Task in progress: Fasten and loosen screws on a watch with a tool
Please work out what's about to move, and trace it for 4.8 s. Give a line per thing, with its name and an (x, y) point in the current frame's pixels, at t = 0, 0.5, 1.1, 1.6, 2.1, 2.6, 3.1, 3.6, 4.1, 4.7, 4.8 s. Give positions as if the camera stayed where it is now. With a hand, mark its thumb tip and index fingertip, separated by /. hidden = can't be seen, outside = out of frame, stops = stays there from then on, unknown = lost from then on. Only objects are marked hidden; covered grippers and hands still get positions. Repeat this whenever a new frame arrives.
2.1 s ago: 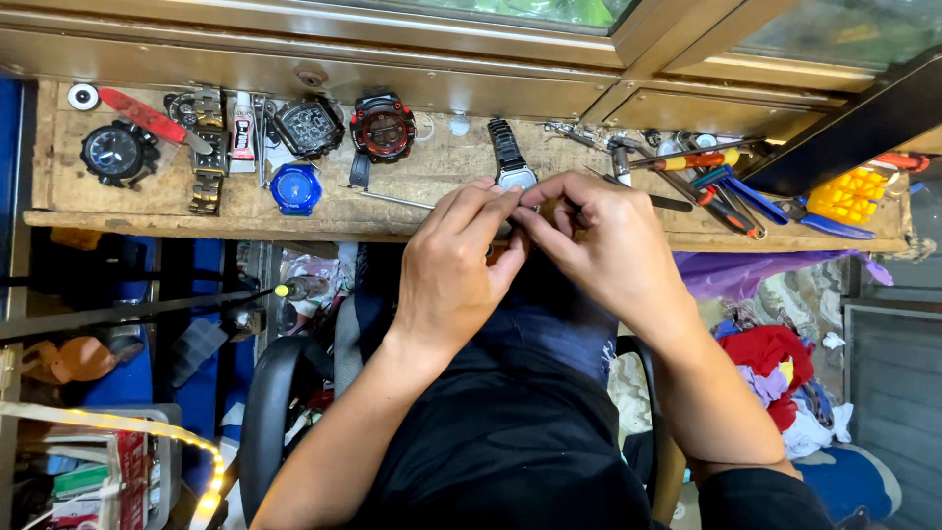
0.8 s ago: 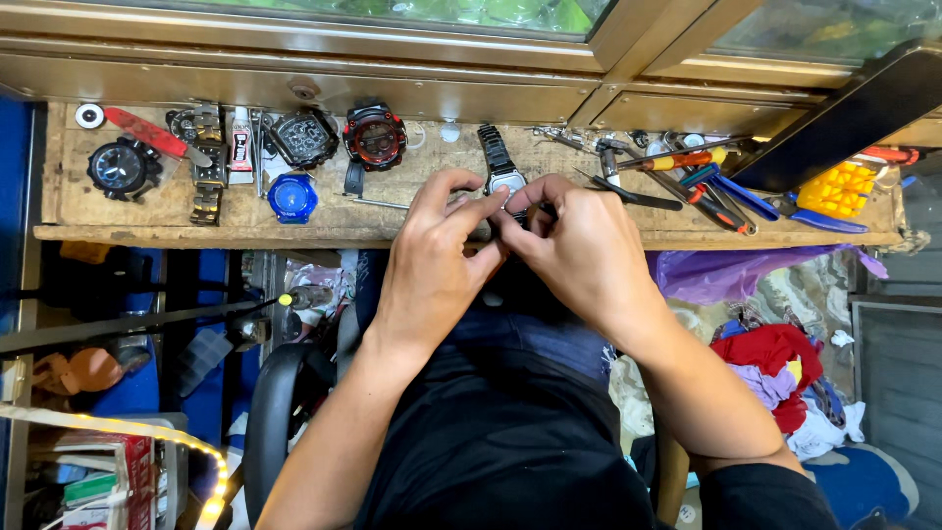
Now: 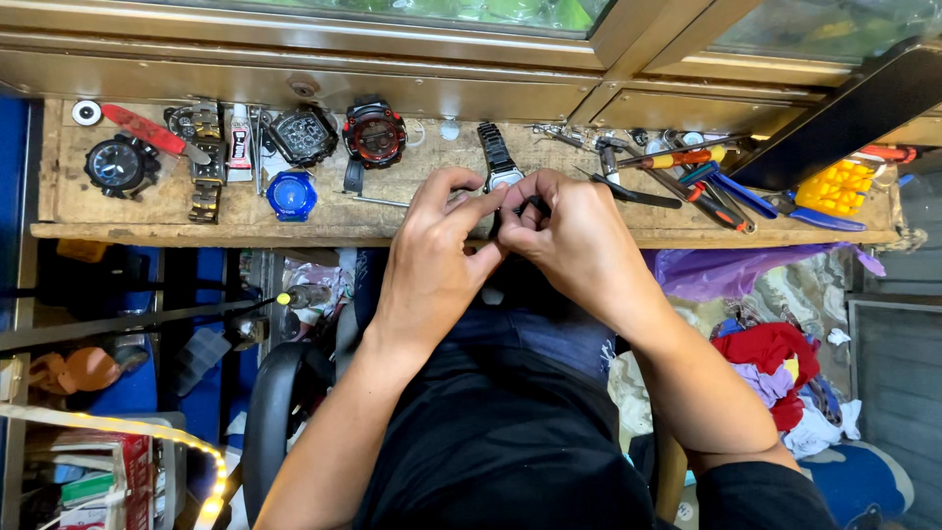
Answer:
small black precision screwdriver: (599, 180) (599, 180) hidden hidden hidden (607, 149) (553, 162) (548, 166) (533, 172) stops
left hand: (508, 218)/(504, 188) (506, 221)/(503, 189) (522, 228)/(506, 186) (518, 233)/(496, 161) (521, 232)/(494, 165) (526, 229)/(515, 190) stops
right hand: (502, 222)/(510, 214) (499, 221)/(509, 215) (548, 176)/(548, 172) (505, 204)/(527, 180) (591, 163)/(599, 153) (618, 150)/(591, 118) (541, 163)/(547, 142) (540, 164)/(547, 142) (534, 159)/(533, 140) (531, 169)/(531, 154) (527, 168)/(533, 148)

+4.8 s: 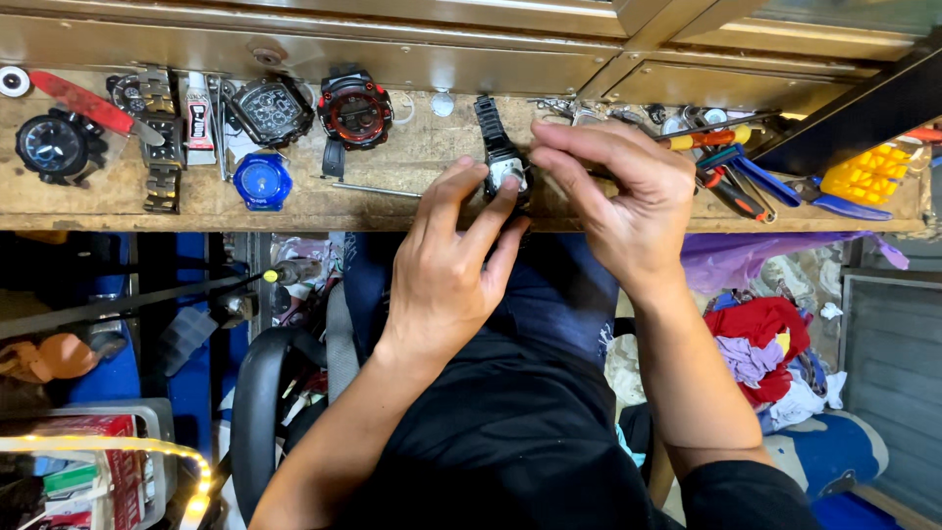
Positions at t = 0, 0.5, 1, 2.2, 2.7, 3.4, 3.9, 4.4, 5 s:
small black precision screwdriver: (531, 160) (542, 160) (543, 158) (542, 139) (533, 141) (527, 147) (525, 151) (526, 147) (541, 149)
left hand: (520, 218)/(514, 184) (521, 205)/(519, 176) (518, 197)/(512, 176) stops
right hand: (531, 155)/(539, 132) (556, 158)/(546, 127) (552, 160)/(550, 139) (559, 124)/(552, 99) (547, 126)/(539, 103) (543, 128)/(535, 111) (533, 141)/(523, 121) (542, 138)/(529, 112) (818, 168)/(901, 144)

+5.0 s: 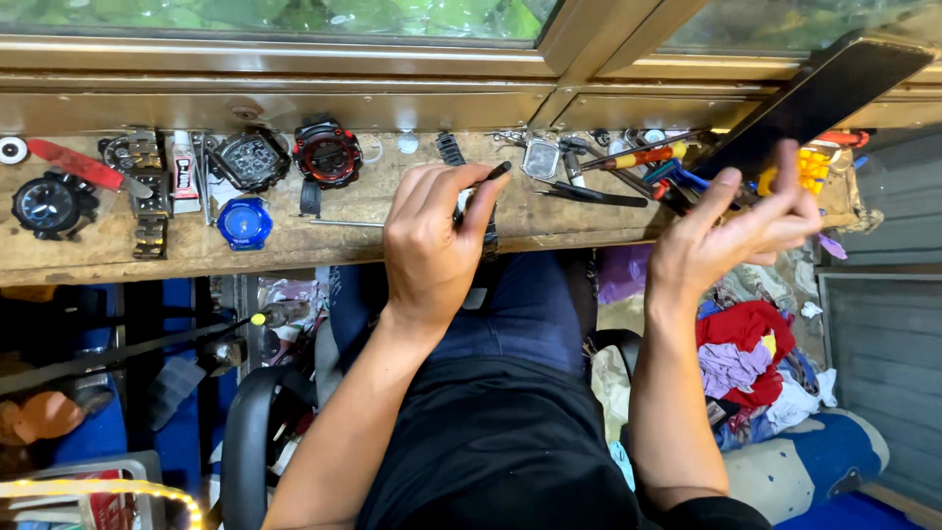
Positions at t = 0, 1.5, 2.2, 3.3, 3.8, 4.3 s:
black smartphone: (807, 112) (832, 118) (822, 120) (808, 117) stops
blue-handled pliers: (689, 180) hidden (702, 187) (702, 199) stops
right hand: (736, 174)/(801, 148) (717, 130)/(828, 154) (752, 159)/(838, 145) (794, 195)/(877, 197) (614, 184)/(637, 157) (495, 178)/(510, 163)

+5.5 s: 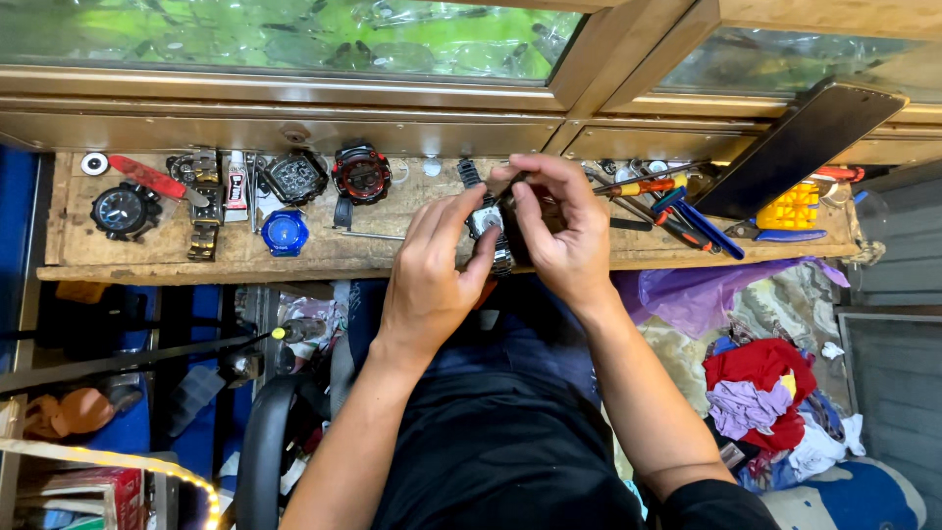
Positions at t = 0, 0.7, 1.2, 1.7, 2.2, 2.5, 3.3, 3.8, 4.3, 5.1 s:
small black precision screwdriver: (506, 187) (488, 194) (482, 192) (478, 189) (477, 198) (478, 198) (477, 195) (477, 201) (487, 192) (496, 200)
left hand: (495, 225)/(486, 187) (494, 227)/(477, 181) (492, 229)/(469, 176) (491, 229)/(470, 177) (463, 204)/(477, 180) (467, 202)/(481, 177) (486, 210)/(484, 182) (485, 206)/(478, 193) (489, 214)/(487, 193) (452, 215)/(487, 209)
right hand: (512, 185)/(511, 161) (491, 191)/(494, 163) (491, 190)/(492, 167) (484, 190)/(481, 177) (488, 196)/(489, 188) (488, 200)/(493, 186) (497, 195)/(481, 169) (483, 202)/(483, 180) (489, 194)/(488, 163) (500, 202)/(499, 179)

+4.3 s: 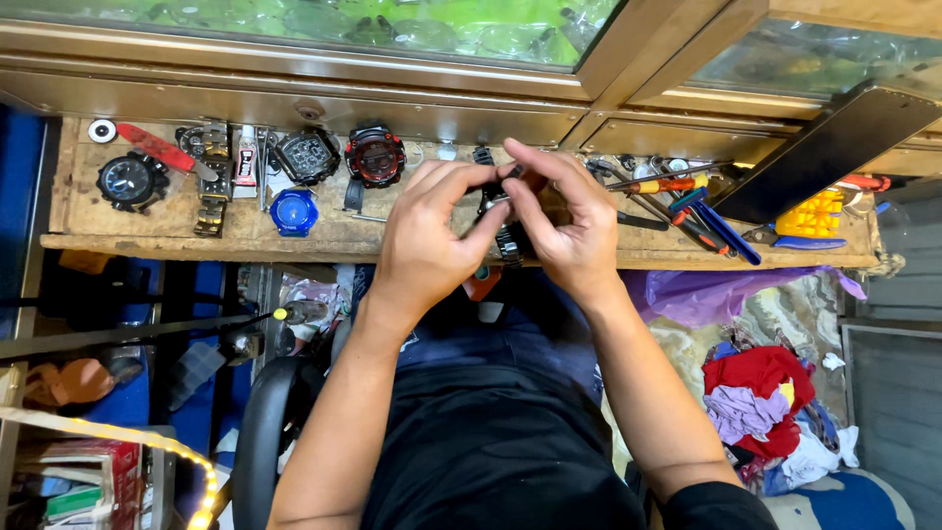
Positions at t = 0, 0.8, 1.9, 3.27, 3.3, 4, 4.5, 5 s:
left hand: (503, 203)/(503, 181) (465, 202)/(502, 198) (497, 205)/(503, 199) (500, 241)/(506, 191) (500, 240)/(506, 192) (498, 240)/(495, 211) stops
right hand: (505, 182)/(507, 149) (515, 191)/(516, 167) (505, 194)/(492, 167) (515, 195)/(518, 171) (515, 195)/(518, 171) (478, 205)/(479, 187) (488, 197)/(486, 184) (501, 196)/(501, 176)

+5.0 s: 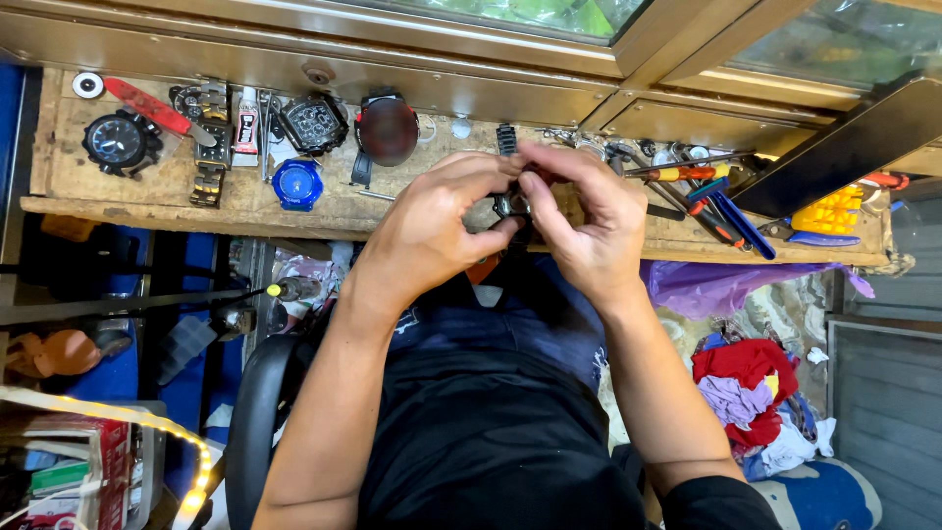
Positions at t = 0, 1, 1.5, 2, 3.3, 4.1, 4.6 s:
small black precision screwdriver: (524, 177) (539, 172) (541, 186) (529, 184) (528, 186) (538, 183) (545, 185)
right hand: (524, 176)/(527, 154) (536, 180)/(546, 144) (537, 193)/(549, 165) (526, 197)/(539, 180) (530, 194)/(530, 178) (536, 191)/(544, 169) (539, 191)/(538, 165)

